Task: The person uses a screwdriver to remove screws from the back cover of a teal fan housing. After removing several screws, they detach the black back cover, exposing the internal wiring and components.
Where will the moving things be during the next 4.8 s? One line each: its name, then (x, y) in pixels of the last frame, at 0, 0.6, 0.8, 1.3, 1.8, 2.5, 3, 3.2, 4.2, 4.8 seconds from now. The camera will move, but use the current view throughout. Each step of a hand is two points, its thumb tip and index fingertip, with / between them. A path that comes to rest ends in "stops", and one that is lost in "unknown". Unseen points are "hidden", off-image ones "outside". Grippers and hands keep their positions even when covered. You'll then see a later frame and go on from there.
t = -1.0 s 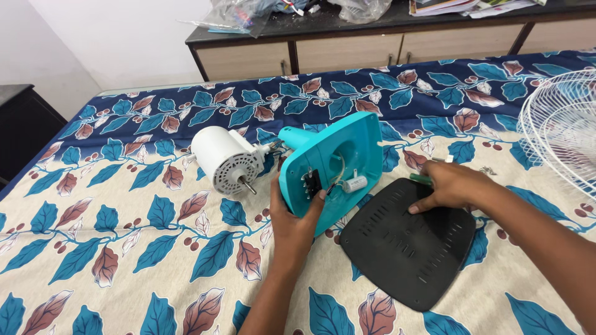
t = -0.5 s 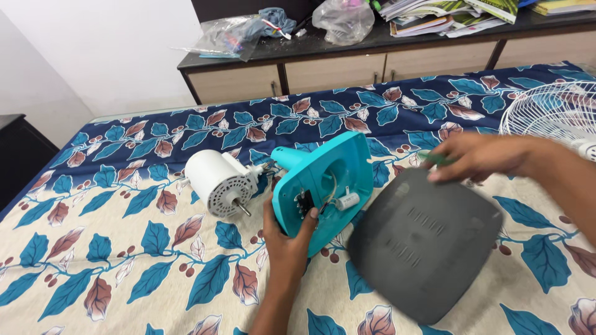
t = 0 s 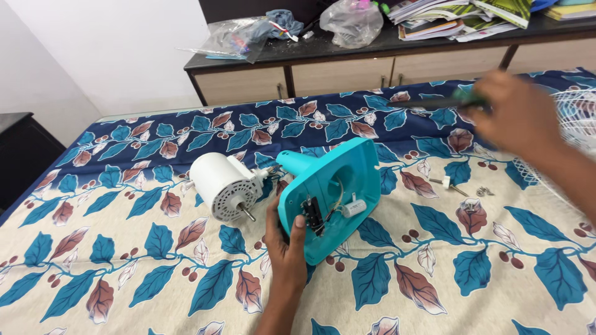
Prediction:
teal fan housing: (331, 195) (328, 193) (312, 175) (319, 166) (316, 175) (322, 168) (324, 170) (324, 172) (329, 170) (329, 170)
black plastic back cover: (438, 102) (419, 141) stops
green-handled screwdriver: (470, 98) (422, 159) (399, 193) (377, 199) (400, 205) (362, 224) (360, 229) (359, 230) (347, 221) (355, 225)
left hand: (300, 215)/(290, 193) (282, 214)/(290, 195) (261, 216)/(277, 195) (314, 218)/(296, 196) (301, 213)/(301, 201) (322, 219)/(307, 198) (320, 217)/(308, 199) stops
right hand: (467, 114)/(478, 103) (404, 164)/(403, 155) (384, 196)/(381, 187) (359, 200)/(356, 202) (395, 198)/(385, 198) (358, 231)/(355, 214) (354, 232)/(349, 221) (353, 234)/(347, 221) (350, 233)/(342, 214) (348, 225)/(347, 218)

